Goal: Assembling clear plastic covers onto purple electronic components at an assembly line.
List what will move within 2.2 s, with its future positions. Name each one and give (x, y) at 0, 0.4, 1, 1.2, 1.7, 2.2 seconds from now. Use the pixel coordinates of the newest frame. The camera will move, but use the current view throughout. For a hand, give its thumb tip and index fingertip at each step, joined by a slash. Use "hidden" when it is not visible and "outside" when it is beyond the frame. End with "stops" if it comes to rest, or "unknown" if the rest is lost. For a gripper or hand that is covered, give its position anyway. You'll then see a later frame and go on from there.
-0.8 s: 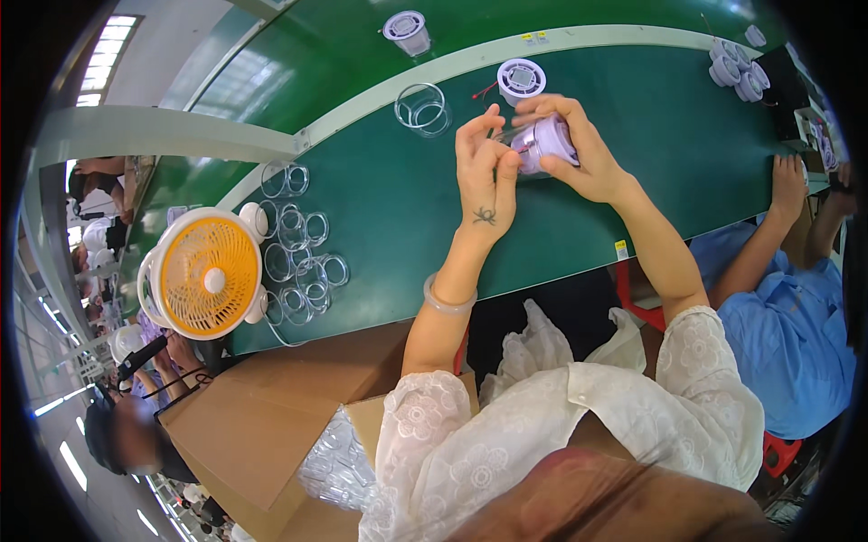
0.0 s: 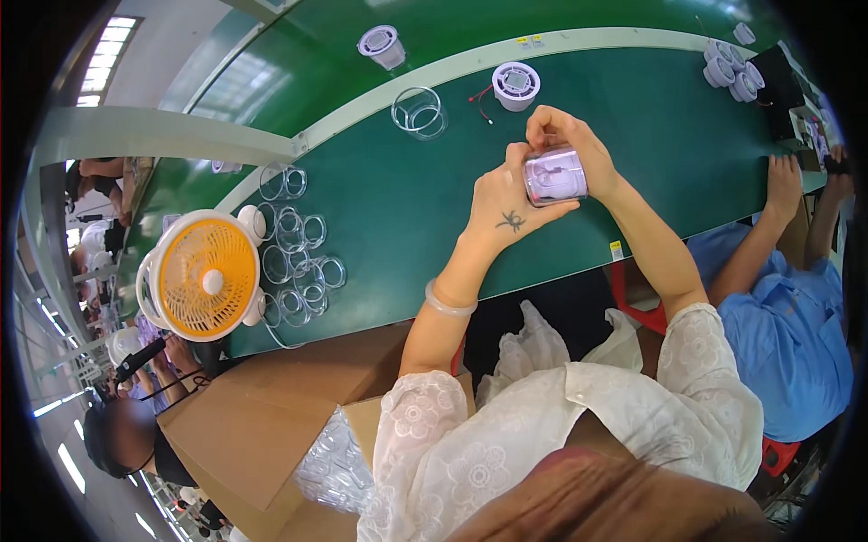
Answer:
purple electronic component with wires: (557, 176) (550, 191) (579, 63) (574, 11) (527, 1) (527, 1)
clear plastic cover: (551, 178) (544, 191) (577, 56) (572, 9) outside outside
clear plastic cover: (282, 182) (282, 182) (282, 182) (282, 182) (296, 164) (331, 138)
purple electronic component with wires: hidden hidden (736, 134) (736, 134) (736, 134) (674, 97)
left hand: (574, 207)/(530, 156) (573, 220)/(536, 168) (374, 147)/(352, 142) (348, 153)/(307, 141) (336, 170)/(319, 156) (338, 164)/(334, 155)
right hand: (569, 124)/(536, 141) (591, 186)/(531, 140) (621, 57)/(561, 56) (569, 16)/(591, 2) (680, 52)/(696, 33) (648, 102)/(663, 69)

